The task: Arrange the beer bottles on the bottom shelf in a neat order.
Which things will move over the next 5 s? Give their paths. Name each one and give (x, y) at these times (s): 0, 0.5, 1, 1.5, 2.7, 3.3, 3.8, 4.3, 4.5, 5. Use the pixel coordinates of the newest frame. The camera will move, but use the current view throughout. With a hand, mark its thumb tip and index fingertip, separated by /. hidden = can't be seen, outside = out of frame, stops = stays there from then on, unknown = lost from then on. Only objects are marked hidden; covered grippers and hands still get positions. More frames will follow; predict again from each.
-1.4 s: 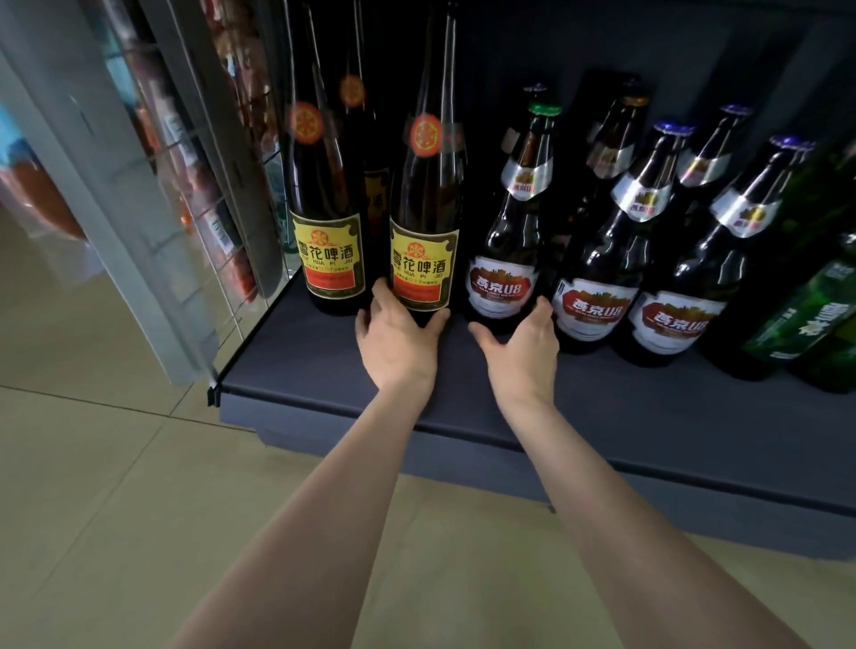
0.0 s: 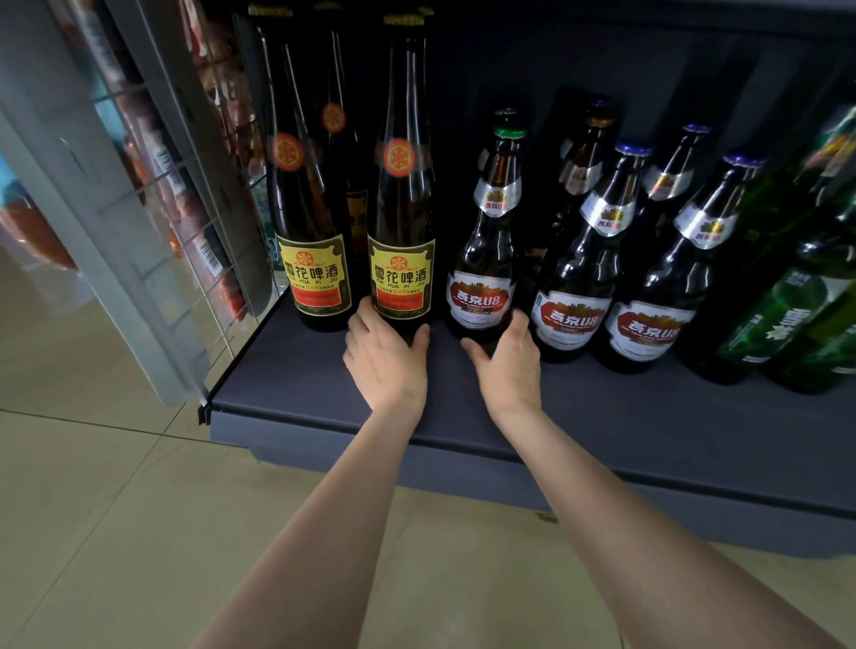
blue-capped Yanjing beer bottle: (675, 272) (675, 272) (675, 272) (675, 272) (663, 274) (646, 274) (650, 270) (665, 274) stops
green Snow beer bottle: (789, 278) (789, 278) (789, 278) (789, 278) (789, 278) (789, 278) (789, 255) (779, 255) (772, 263) (763, 252)
green Snow beer bottle: (835, 328) (835, 328) (835, 328) (835, 328) (835, 328) (835, 328) (835, 328) (835, 328) (835, 328) outside
left hand: (418, 323)/(361, 296) (506, 326)/(433, 285) (500, 325)/(434, 287) (501, 327)/(432, 291) (566, 348)/(509, 313) (566, 356)/(532, 347) (639, 355)/(582, 326) (637, 357)/(585, 335) (669, 383)/(637, 370) (734, 371)/(680, 325)
right hand: (466, 334)/(510, 302) (552, 344)/(593, 330) (543, 342)/(581, 335) (539, 342)/(581, 333) (605, 345)/(656, 326) (659, 373)/(711, 354) (697, 350)/(756, 349) (699, 349)/(763, 340) (783, 384)/(839, 382) (775, 364)/(845, 358)

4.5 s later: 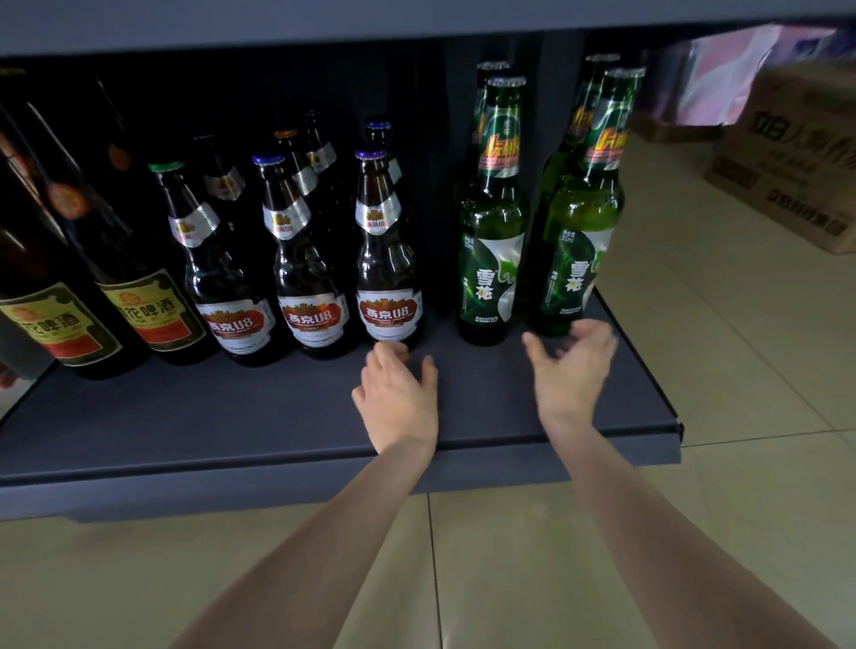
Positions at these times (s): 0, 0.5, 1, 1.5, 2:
left hand: (423, 354)/(399, 348) (493, 329)/(446, 298) stops
right hand: (523, 332)/(568, 320) (527, 315)/(581, 296) (535, 318)/(579, 299) (536, 317)/(580, 299) (536, 317)/(583, 293)

